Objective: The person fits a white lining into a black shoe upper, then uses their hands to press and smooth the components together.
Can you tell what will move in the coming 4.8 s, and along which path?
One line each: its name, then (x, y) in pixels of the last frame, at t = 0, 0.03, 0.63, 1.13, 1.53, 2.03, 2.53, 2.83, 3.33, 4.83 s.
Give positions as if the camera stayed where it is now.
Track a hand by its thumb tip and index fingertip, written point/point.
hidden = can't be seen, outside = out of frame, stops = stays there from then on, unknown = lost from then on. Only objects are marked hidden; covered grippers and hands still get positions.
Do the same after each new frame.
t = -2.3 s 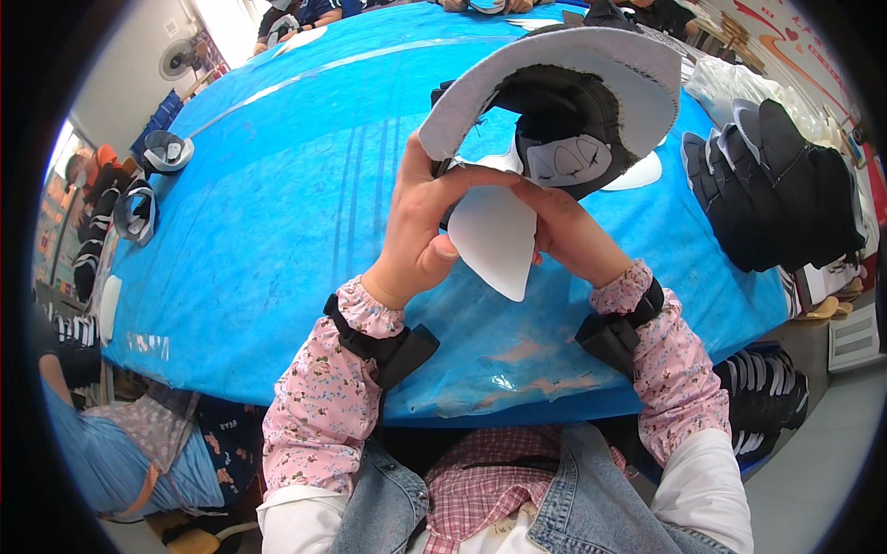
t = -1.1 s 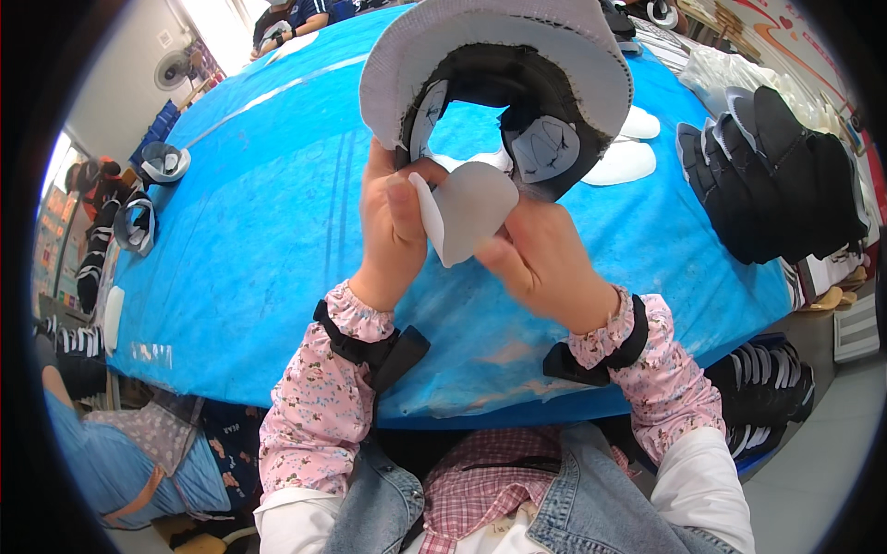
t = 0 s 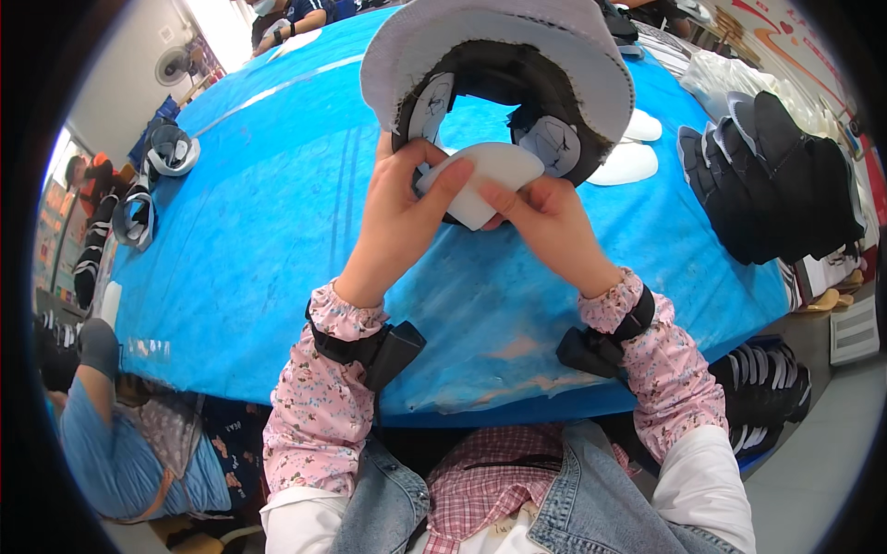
black shoe upper: (499, 83) (500, 83) (508, 88) (505, 89) (497, 87) (510, 91) (503, 130) (513, 122) (512, 123) (521, 107)
white heel lining piece: (481, 180) (480, 180) (483, 186) (481, 187) (480, 183) (476, 186) (480, 188) (482, 189) (481, 190) (522, 189)
right hand: (490, 189)/(479, 185) (491, 187)/(479, 185) (517, 181)/(504, 189) (514, 183)/(511, 199) (517, 178)/(515, 199) (496, 180)/(517, 203) unknown

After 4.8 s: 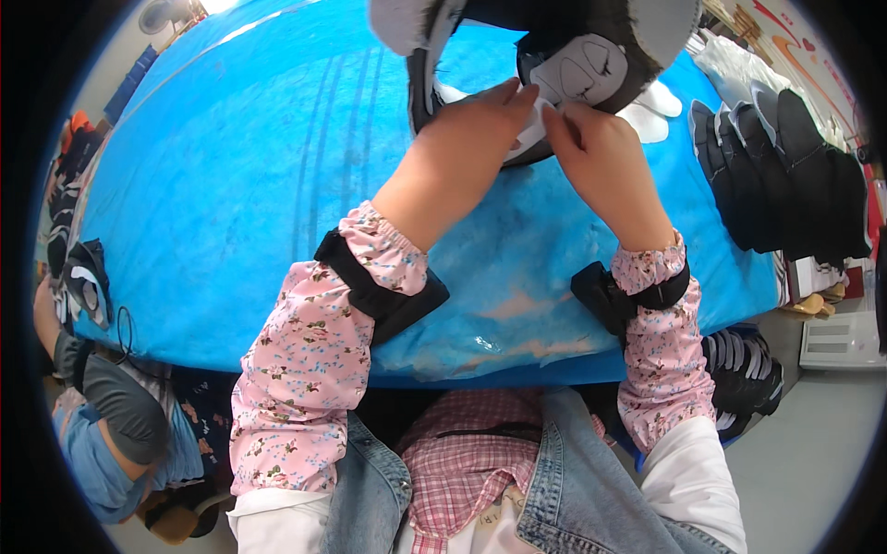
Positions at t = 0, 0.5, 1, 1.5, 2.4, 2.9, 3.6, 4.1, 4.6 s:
black shoe upper: (541, 44) (563, 60) (556, 65) (550, 43) (375, 43) (359, 97) (347, 109) (350, 94) (345, 105)
white heel lining piece: (529, 132) (533, 139) (530, 138) (524, 127) (491, 139) (466, 134) (443, 134) (442, 138) (434, 143)
left hand: (497, 131)/(530, 89) (499, 137)/(530, 96) (503, 132)/(539, 93) (500, 133)/(524, 90) (468, 124)/(459, 91) (429, 131)/(426, 112) (415, 147)/(413, 114) (430, 117)/(426, 123) (413, 121)/(410, 122)
right hand: (547, 119)/(568, 137) (565, 133)/(579, 149) (554, 130)/(568, 145) (580, 159)/(600, 178) (528, 114)/(526, 104) (510, 114)/(518, 103) (488, 123)/(476, 82) (485, 126)/(472, 85) (481, 135)/(465, 80)

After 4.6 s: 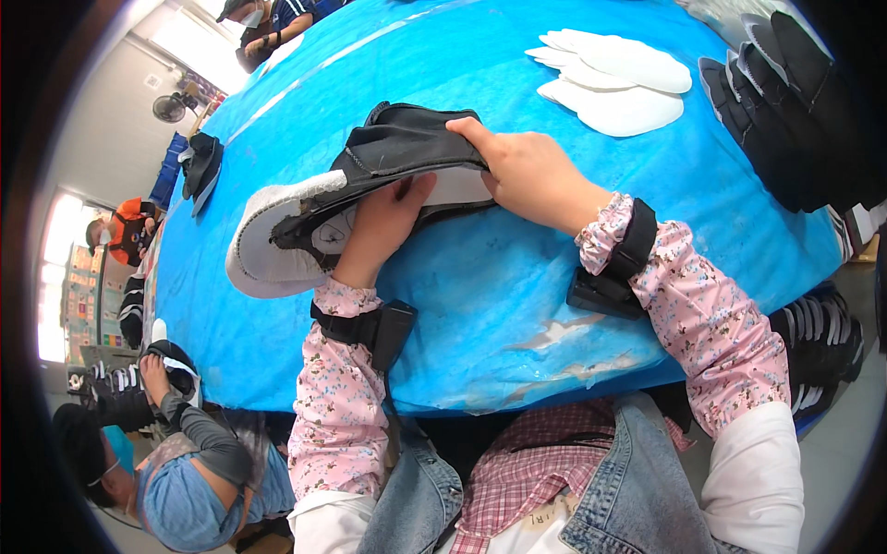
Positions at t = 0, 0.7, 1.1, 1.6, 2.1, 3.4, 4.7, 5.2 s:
black shoe upper: (363, 177) (362, 179) (363, 174) (368, 172) (364, 173) (361, 151) (367, 294) (232, 90)
white heel lining piece: (455, 188) (451, 195) (453, 198) (457, 199) (467, 194) (481, 165) hidden (478, 236)
left hand: (429, 174)/(431, 172) (420, 179)/(414, 169) (426, 181)/(413, 164) (429, 181)/(418, 167) (455, 169)/(458, 178) (500, 208)/(484, 178) (129, 124)/(280, 213) (525, 492)/(379, 342)
right hand: (495, 170)/(461, 123) (491, 168)/(465, 128) (492, 172)/(457, 123) (486, 168)/(450, 124) (487, 168)/(457, 123) (498, 147)/(493, 106) unknown

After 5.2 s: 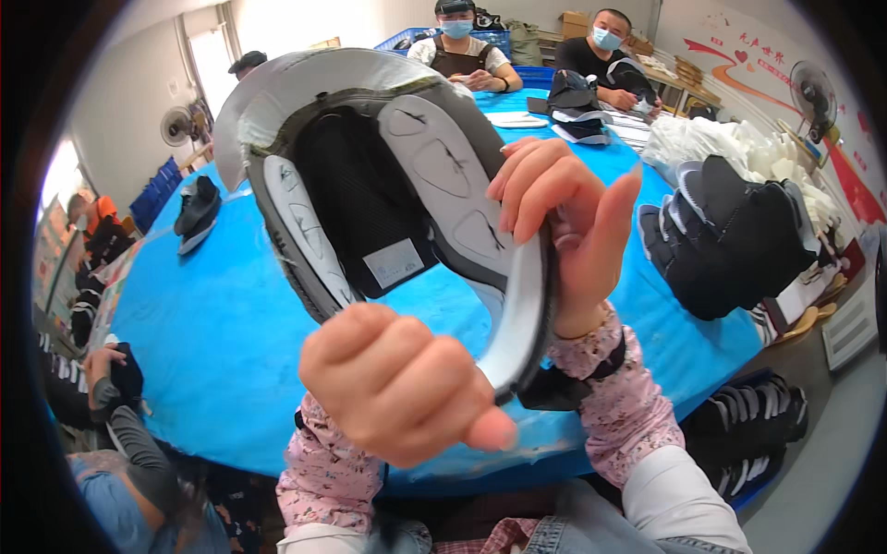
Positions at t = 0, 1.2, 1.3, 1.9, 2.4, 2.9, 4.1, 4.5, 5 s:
black shoe upper: (402, 215) (422, 214) (438, 221) (538, 310) (558, 318) (567, 315) (578, 314) (507, 250) (516, 354)
white heel lining piece: (516, 325) (537, 284) (543, 295) (495, 389) (508, 385) (504, 382) (498, 376) (464, 361) hidden
left hand: (535, 440)/(433, 384) (570, 354)/(485, 354) (563, 348)/(499, 344) (461, 349)/(437, 296) (454, 383)/(445, 317) (458, 380)/(459, 319) (468, 346)/(480, 296) (435, 306)/(430, 325) (478, 259)/(475, 306)
right hand: (650, 183)/(529, 230) (526, 187)/(522, 185) (526, 226)/(508, 232) (564, 368)/(564, 353) (551, 358)/(558, 356) (540, 360)/(536, 340) (511, 411)/(519, 373) (511, 382)/(540, 368) (565, 253)/(557, 283)

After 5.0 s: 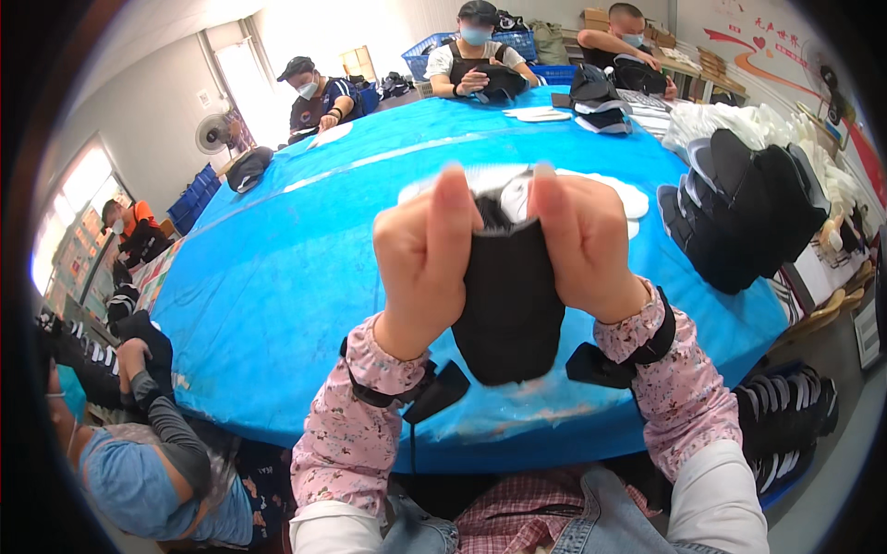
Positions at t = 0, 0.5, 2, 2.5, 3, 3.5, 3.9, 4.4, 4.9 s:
black shoe upper: (507, 284) (473, 264) (487, 262) (493, 272) (497, 270) (498, 269) (495, 270) (497, 268) (504, 265)
left hand: (463, 193)/(472, 246) (381, 145)/(438, 227) (397, 140)/(478, 189) (379, 132)/(427, 234) (394, 136)/(434, 236) (400, 142)/(445, 231) (398, 158)/(475, 195) (402, 156)/(469, 204) (418, 139)/(455, 222)
right hand: (539, 188)/(548, 227) (531, 128)/(505, 221) (568, 104)/(527, 195) (563, 112)/(548, 205) (566, 112)/(550, 206) (571, 109)/(557, 208) (571, 110)/(556, 209) (571, 107)/(554, 206) (552, 109)/(539, 206)

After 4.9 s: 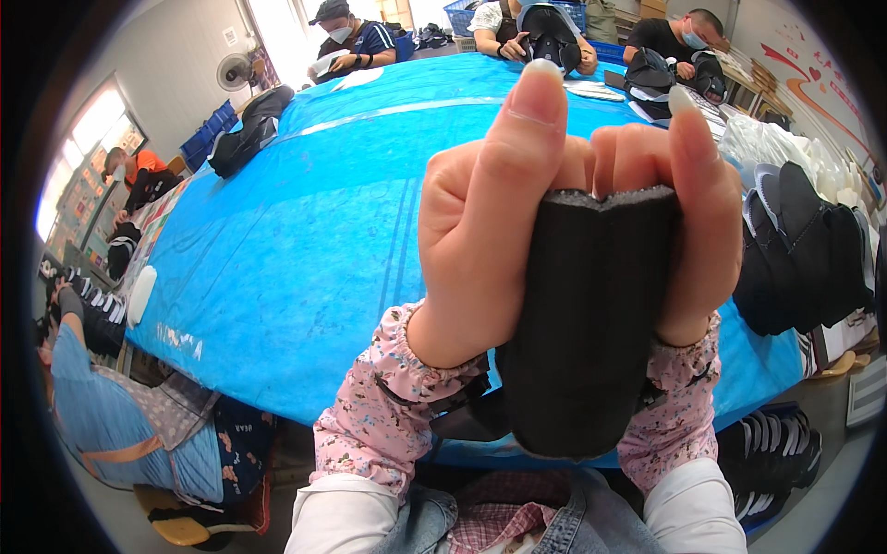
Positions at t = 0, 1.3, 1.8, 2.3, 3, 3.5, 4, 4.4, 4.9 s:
left hand: (497, 99)/(524, 232) (492, 81)/(499, 238) (496, 81)/(495, 238) (497, 89)/(505, 237) (491, 90)/(516, 233) (494, 97)/(545, 225) (495, 68)/(490, 236) (484, 116)/(565, 208) (487, 108)/(558, 218)
right hand: (706, 116)/(635, 230) (709, 128)/(655, 226) (708, 131)/(651, 222) (706, 151)/(615, 186) (706, 129)/(650, 221) (704, 127)/(652, 223) (705, 124)/(652, 223) (708, 146)/(623, 190) (729, 151)/(644, 211)

